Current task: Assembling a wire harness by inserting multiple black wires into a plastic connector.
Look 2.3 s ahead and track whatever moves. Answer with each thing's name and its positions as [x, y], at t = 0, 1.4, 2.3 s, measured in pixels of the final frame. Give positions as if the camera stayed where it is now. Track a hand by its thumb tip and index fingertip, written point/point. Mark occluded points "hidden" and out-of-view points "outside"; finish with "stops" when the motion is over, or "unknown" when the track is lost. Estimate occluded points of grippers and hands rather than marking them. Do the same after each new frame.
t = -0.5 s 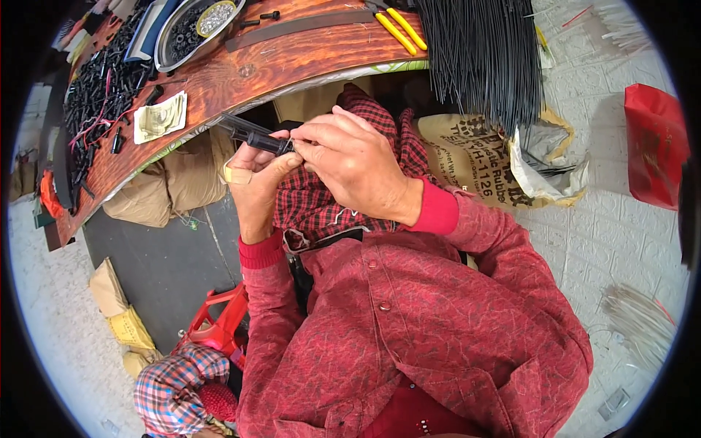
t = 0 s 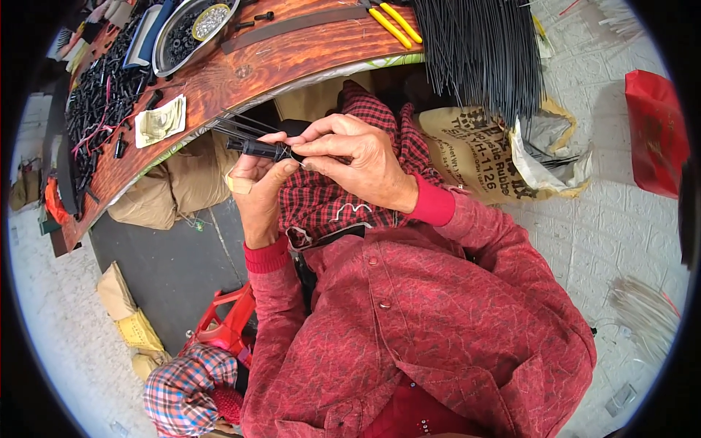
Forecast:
bundle of black wires with plastic connector: [252, 140] [211, 188] [174, 182]
left hand: [293, 161]/[279, 134] [106, 244]/[82, 218] [90, 243]/[68, 223]
right hand: [311, 164]/[301, 149] [366, 191]/[355, 166] [354, 154]/[351, 145]

